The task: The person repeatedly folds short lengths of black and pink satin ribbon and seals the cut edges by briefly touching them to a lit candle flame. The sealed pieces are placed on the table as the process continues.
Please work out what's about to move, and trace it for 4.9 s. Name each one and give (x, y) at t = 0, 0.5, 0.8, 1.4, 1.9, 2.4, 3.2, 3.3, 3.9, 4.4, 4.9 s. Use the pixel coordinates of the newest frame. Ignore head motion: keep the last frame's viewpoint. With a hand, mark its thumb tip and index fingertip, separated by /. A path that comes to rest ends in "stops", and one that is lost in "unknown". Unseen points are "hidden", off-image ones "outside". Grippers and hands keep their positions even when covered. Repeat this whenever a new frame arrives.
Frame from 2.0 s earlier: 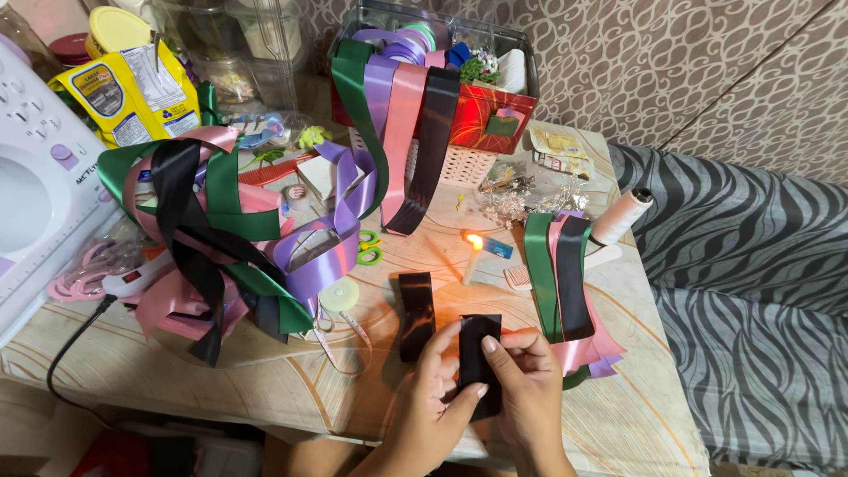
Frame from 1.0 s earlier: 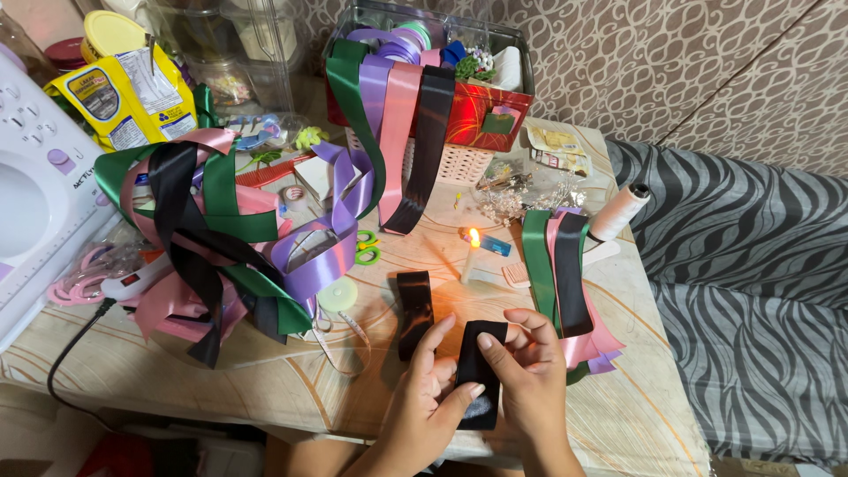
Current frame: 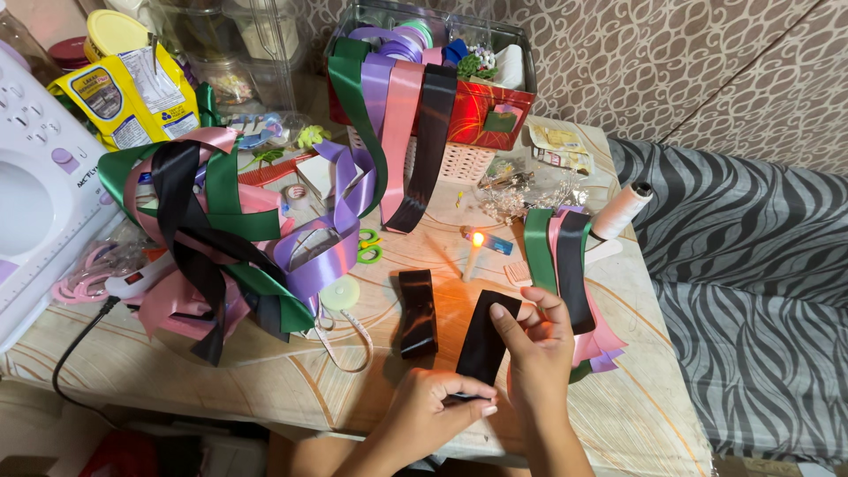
black satin ribbon strip: (485, 344) (490, 350) (492, 343) (432, 317) (440, 317) (438, 314) (438, 313) (438, 314) (452, 339) (442, 368) (448, 371)
left hand: (486, 404)/(493, 393) (465, 405)/(499, 401) (457, 379)/(464, 355) (431, 391)/(423, 320) (444, 383)/(439, 316) (442, 379)/(438, 316) (442, 376)/(437, 318) (441, 377)/(438, 318) (445, 395)/(419, 315) (436, 392)/(409, 309) (438, 390)/(456, 349)
right hand: (498, 311)/(523, 290) (504, 311)/(530, 290) (512, 312)/(533, 295) (496, 366)/(494, 351) (456, 361)/(465, 356) (457, 356)/(468, 354) (455, 355)/(475, 329) (454, 355)/(474, 328) (460, 337)/(488, 292) (468, 370)/(454, 356) (484, 374)/(455, 361)

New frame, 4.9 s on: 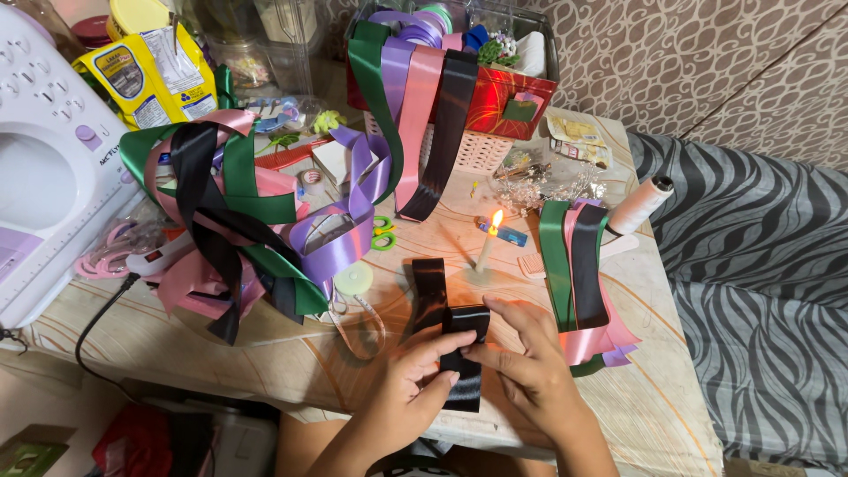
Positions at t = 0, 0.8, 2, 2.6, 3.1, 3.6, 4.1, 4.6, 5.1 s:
black satin ribbon strip: (462, 358) (466, 354) (461, 338) (451, 305) (443, 255) (463, 226) (469, 229) stops
left hand: (453, 376)/(472, 336) (454, 374)/(473, 330) (456, 358)/(473, 320) (451, 327)/(457, 292) (442, 272)/(450, 239) (463, 241)/(469, 212) (471, 245)/(480, 213) stops
right hand: (498, 362)/(470, 348) (497, 341)/(496, 308) (475, 343)/(469, 345) (469, 312)/(461, 309) (471, 292)/(469, 278) (479, 299)/(484, 301) (479, 305)/(486, 307) stops

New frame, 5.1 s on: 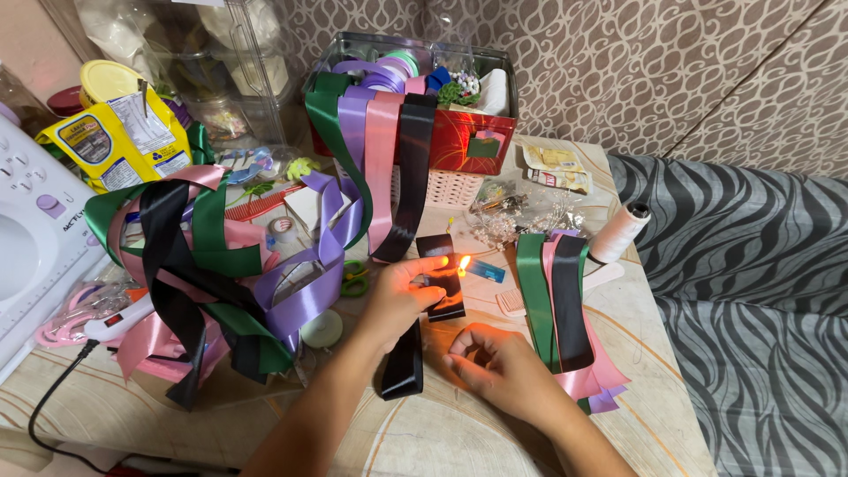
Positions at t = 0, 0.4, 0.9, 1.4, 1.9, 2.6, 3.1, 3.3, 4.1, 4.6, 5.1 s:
black satin ribbon strip: (441, 277) (431, 315) (436, 352) (434, 356) (437, 359) (428, 370) (429, 354) (433, 347) (432, 276) (440, 271) (443, 271)
left hand: (441, 296)/(449, 264) (433, 337)/(437, 301) (432, 377)/(437, 344) (430, 379)/(435, 347) (431, 375)/(392, 336) (414, 385)/(394, 319) (396, 360)/(379, 311) (434, 366)/(434, 351) (432, 275)/(440, 276) (440, 270)/(447, 274) (443, 272)/(450, 272)
right hand: (453, 363)/(458, 365) (469, 337)/(463, 337) (463, 349)/(456, 353) (457, 356)/(477, 306) (450, 371)/(472, 303) (430, 391)/(419, 371) (458, 348)/(452, 348) (461, 345)/(453, 343) (462, 332)/(462, 310) (471, 326)/(470, 303) (476, 324)/(473, 302)

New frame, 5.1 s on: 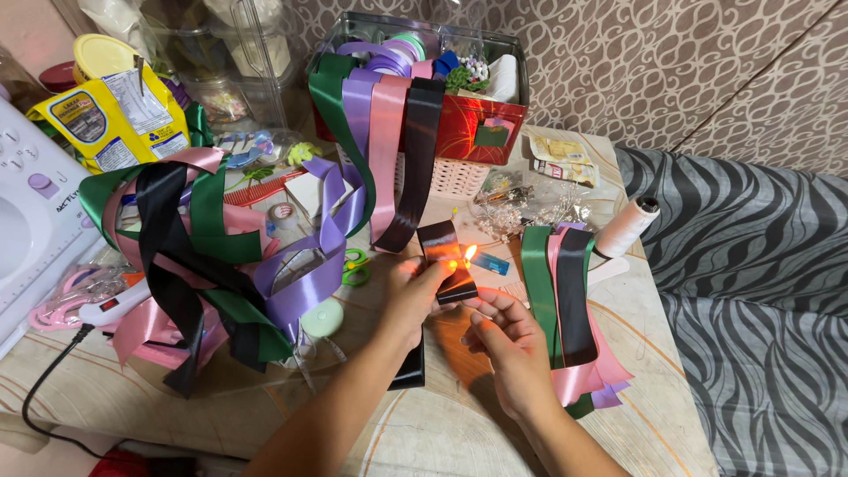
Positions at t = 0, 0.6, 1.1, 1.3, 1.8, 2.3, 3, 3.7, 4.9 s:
black satin ribbon strip: (448, 262) (446, 263) (440, 280) (431, 327) (435, 345) (432, 348) (424, 347) (403, 313) (383, 303)
black satin ribbon strip: (574, 297) (574, 297) (574, 297) (574, 297) (574, 297) (574, 297) (574, 297) (575, 289) (561, 312)
left hand: (448, 263)/(455, 264) (447, 263)/(454, 265) (442, 281)/(446, 283) (438, 329)/(443, 317) (436, 353)/(442, 338) (428, 371)/(414, 341) (408, 382)/(392, 364) (383, 332)/(374, 316) (451, 422)/(449, 394)
right hand: (480, 317)/(477, 295) (480, 318)/(478, 295) (485, 314)/(479, 300) (484, 321)/(475, 312) (469, 342)/(455, 342) (458, 364)/(491, 321) (440, 389)/(490, 322) (571, 339)/(587, 308) (566, 321)/(575, 321)

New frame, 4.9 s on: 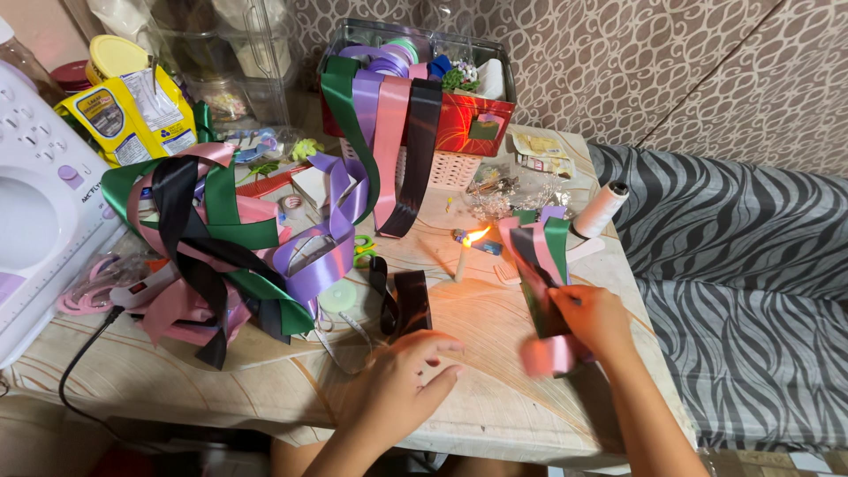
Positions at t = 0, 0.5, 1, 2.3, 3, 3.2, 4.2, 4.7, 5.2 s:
black satin ribbon strip: (546, 285) (569, 321) (489, 346) (508, 318) (513, 311) (515, 311) (514, 312) (508, 320) (470, 332)
left hand: (459, 370)/(455, 347) (486, 380)/(486, 355) (475, 321)/(467, 284) (443, 260)/(438, 240) (437, 248)/(433, 235) (437, 248)/(433, 236) (436, 252)/(434, 240) (432, 247)/(429, 239) (451, 320)/(454, 254)
right hand: (552, 291)/(559, 292) (567, 352)/(567, 344) (491, 325)/(484, 315) (493, 269)/(491, 273) (503, 257)/(498, 261) (507, 252)/(503, 255) (507, 257)/(503, 260) (497, 264)/(493, 265) (463, 321)/(457, 318)

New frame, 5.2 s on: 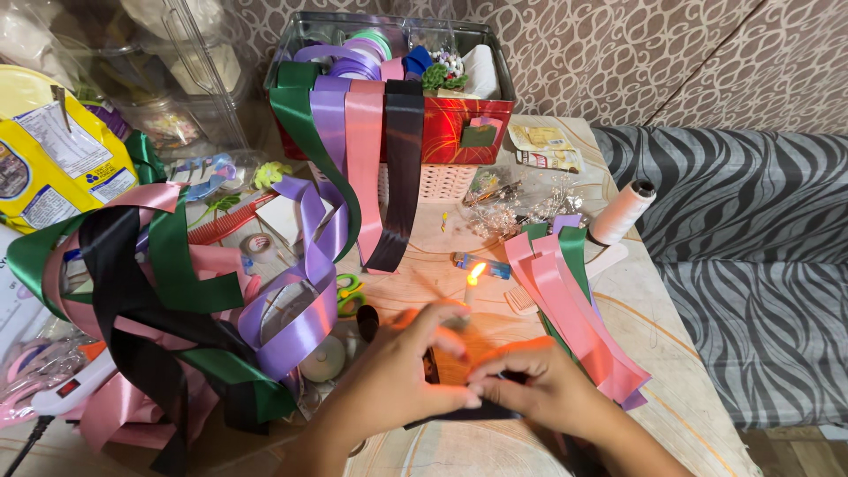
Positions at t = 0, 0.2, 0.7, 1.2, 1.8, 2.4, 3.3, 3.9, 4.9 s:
black satin ribbon strip: (493, 408) (483, 398) (577, 334) (505, 394) (521, 372) (521, 366) (526, 354) (527, 348) (567, 387)
left hand: (470, 405)/(464, 313) (463, 395)/(469, 326) (472, 398)/(462, 375) (486, 349)/(472, 346) (470, 329)/(450, 303) (450, 313)/(426, 285) (452, 317)/(428, 291) (491, 358)/(475, 326) (522, 424)/(538, 411)
right hand: (482, 387)/(473, 382) (500, 396)/(478, 379) (662, 292)/(650, 286) (497, 341)/(490, 332) (499, 316)/(496, 319) (496, 305)/(493, 314) (514, 289)/(508, 295) (541, 300)/(546, 294) (601, 384)/(608, 378)

